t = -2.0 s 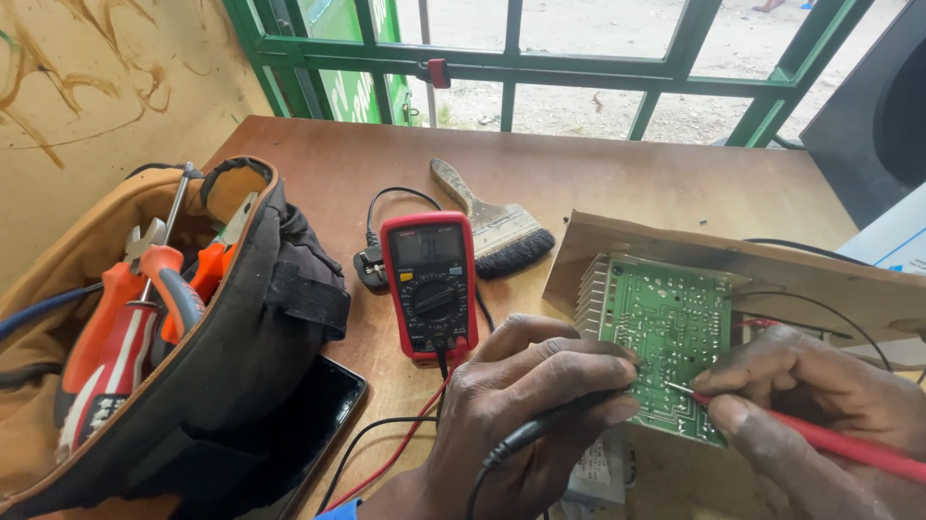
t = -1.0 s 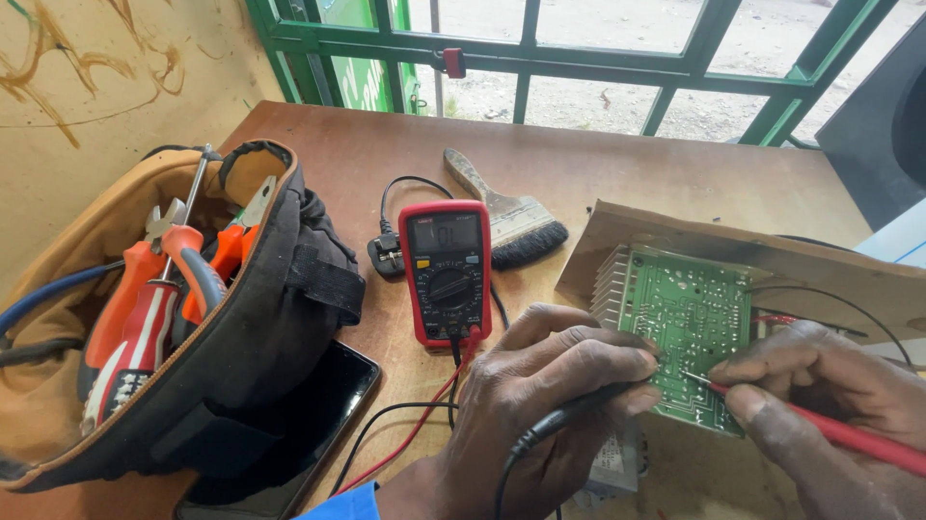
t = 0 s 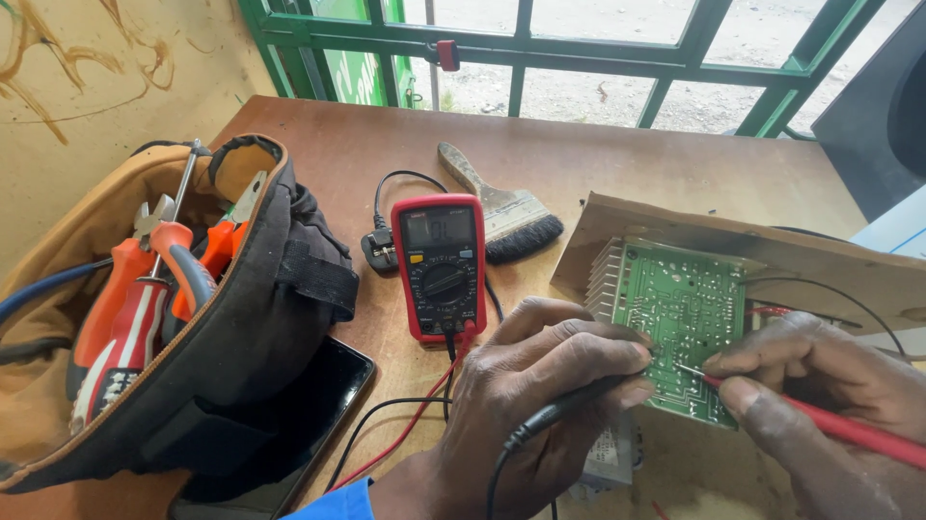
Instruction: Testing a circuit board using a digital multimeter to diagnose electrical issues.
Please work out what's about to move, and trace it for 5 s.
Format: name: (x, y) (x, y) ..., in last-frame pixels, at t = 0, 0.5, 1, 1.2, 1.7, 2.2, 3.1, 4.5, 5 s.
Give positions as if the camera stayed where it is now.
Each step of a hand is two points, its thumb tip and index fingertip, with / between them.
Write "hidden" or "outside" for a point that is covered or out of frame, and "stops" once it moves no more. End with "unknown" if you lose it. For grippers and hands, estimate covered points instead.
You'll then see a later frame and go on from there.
red multimeter probe: (828, 423) (826, 422) (821, 435) (818, 439) (802, 435) (803, 435) (817, 429) hidden hidden
black multimeter probe: (573, 400) (572, 400) (562, 369) (562, 370) (556, 372) (560, 374) (570, 380) (606, 381) (593, 380)
left hand: (644, 381)/(641, 369) (645, 381)/(642, 369) (630, 363)/(631, 344) (633, 363)/(631, 340) (639, 362)/(633, 341) (638, 359)/(634, 342) (642, 369)/(639, 348) (603, 382)/(647, 346) (590, 383)/(647, 348)
right hand: (727, 380)/(710, 370) (724, 385)/(714, 374) (707, 375)/(702, 370) (698, 388)/(690, 373) (694, 391)/(692, 374) (706, 400)/(702, 380) (727, 385)/(713, 374) unknown

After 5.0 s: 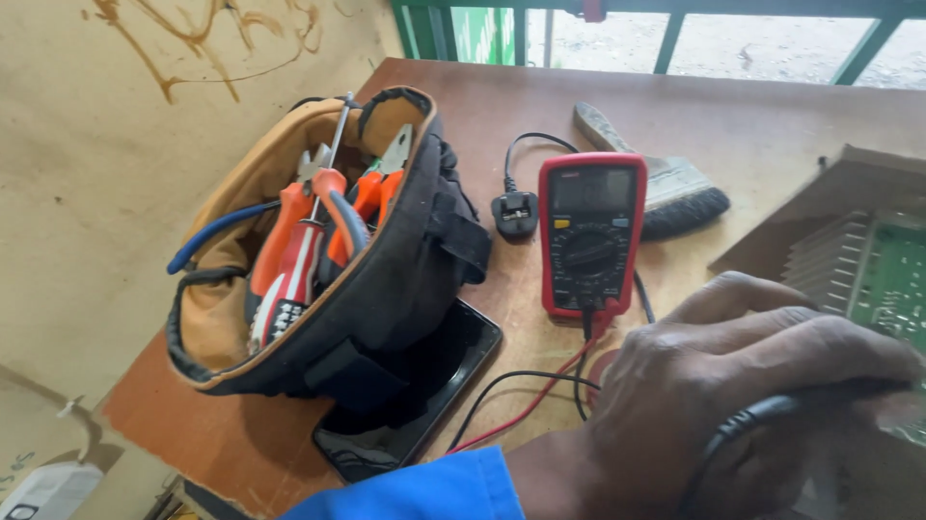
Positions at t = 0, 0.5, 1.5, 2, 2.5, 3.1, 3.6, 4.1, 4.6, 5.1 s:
black multimeter probe: (817, 396) (782, 402) (782, 412) (774, 409) (800, 402) (779, 410) (780, 408) (779, 403) (774, 406) (764, 394)
left hand: (832, 400)/(900, 368) (891, 400)/(893, 378) (913, 418)/(896, 393) (917, 425)/(888, 376) (905, 411)/(909, 379) (900, 414)/(905, 386) (901, 414)/(904, 385) (898, 412)/(895, 380) (906, 419)/(896, 386) (894, 410)/(882, 372)

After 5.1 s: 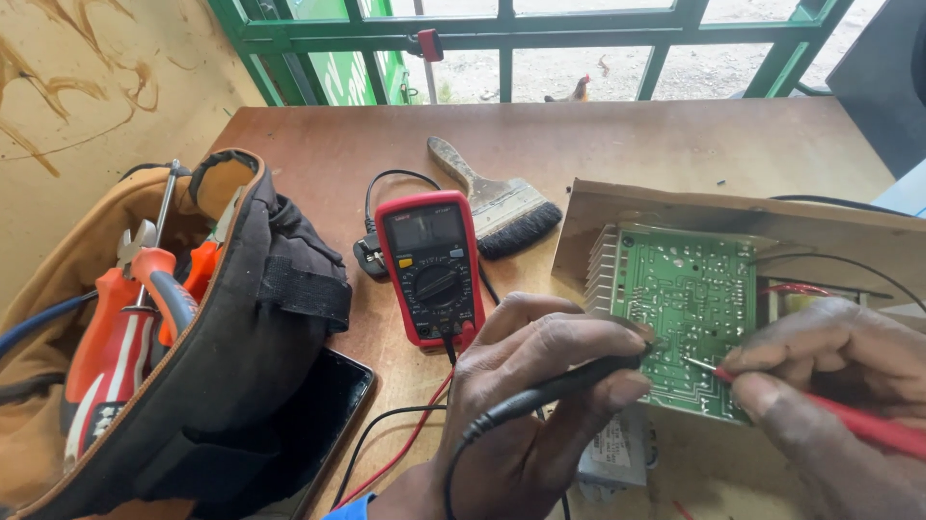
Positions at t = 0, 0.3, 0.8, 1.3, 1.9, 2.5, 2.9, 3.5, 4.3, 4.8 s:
left hand: (639, 378)/(635, 347) (655, 396)/(648, 367) (644, 380)/(644, 347) (642, 378)/(641, 354) (641, 376)/(642, 350) (644, 377)/(640, 352) (640, 374)/(639, 346) (642, 378)/(636, 349) (648, 378)/(644, 353) (646, 378)/(646, 346)
right hand: (742, 377)/(731, 373) (742, 363)/(732, 357) (745, 386)/(726, 376) (744, 382)/(726, 377) (734, 371)/(728, 365) (736, 371)/(725, 365) (740, 373)/(724, 371) (743, 368)/(732, 371) (737, 370)/(721, 370) (726, 367)/(712, 371)

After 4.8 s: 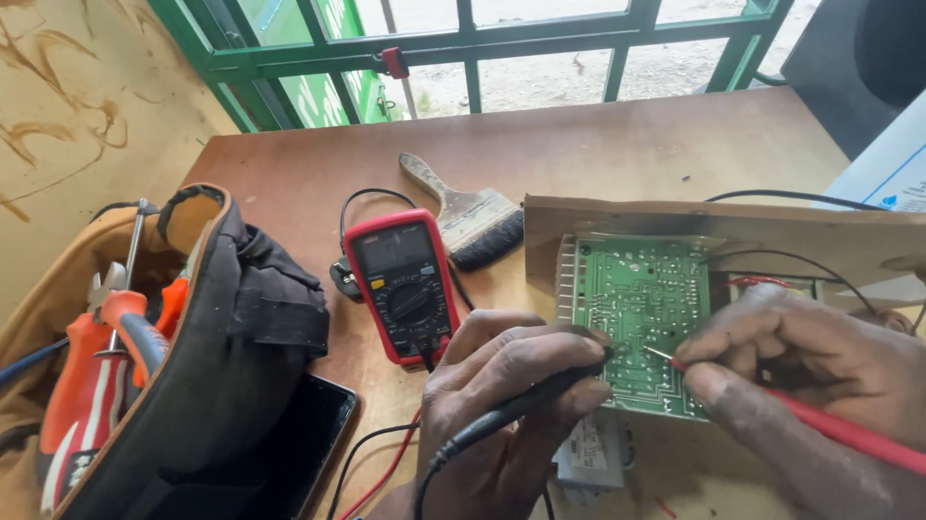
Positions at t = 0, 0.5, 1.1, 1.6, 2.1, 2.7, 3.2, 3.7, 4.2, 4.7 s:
red multimeter probe: (796, 409) (797, 404) (802, 409) (803, 403) (793, 388) (786, 385) (795, 399) (797, 396) (787, 394) (794, 405)
right hand: (692, 363)/(680, 367) (702, 369)/(690, 362) (732, 382)/(716, 382) (749, 374)/(731, 371) (721, 356)/(708, 352) (725, 362)/(712, 355) (727, 380)/(709, 378) (726, 366)/(715, 359) (714, 370)/(702, 362) (716, 380)/(706, 371)

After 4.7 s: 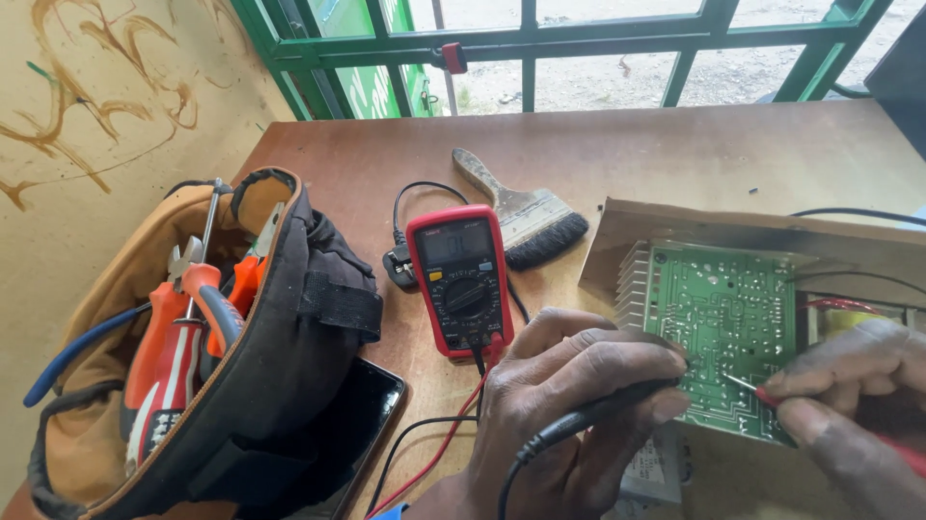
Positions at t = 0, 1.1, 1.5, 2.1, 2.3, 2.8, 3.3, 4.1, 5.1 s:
red multimeter probe: (874, 436) (871, 437) (870, 439) (870, 438) (876, 435) (875, 422) (878, 412) (879, 408) (875, 427)
right hand: (785, 402)/(773, 392) (784, 398)/(779, 392) (791, 400)/(780, 390) (789, 401)/(779, 388) (799, 398)/(788, 395) (796, 382)/(779, 374) (817, 384)/(804, 375) (811, 386)/(813, 413) (793, 401)/(794, 390)

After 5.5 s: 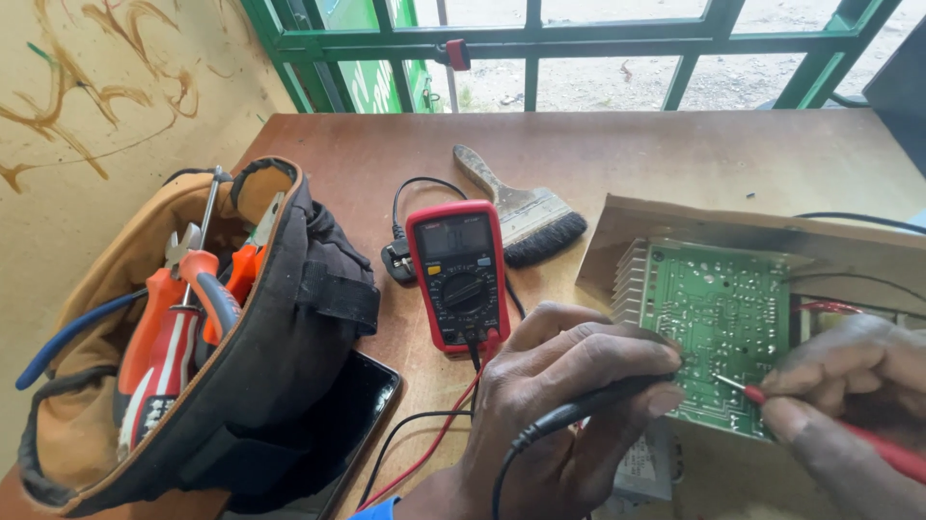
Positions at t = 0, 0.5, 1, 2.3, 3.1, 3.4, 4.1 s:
right hand: (772, 398)/(776, 400) (771, 391)/(768, 388) (742, 395)/(741, 393) (748, 388)/(764, 392) (754, 410)/(771, 401) (751, 412)/(763, 402) (744, 409)/(766, 401)

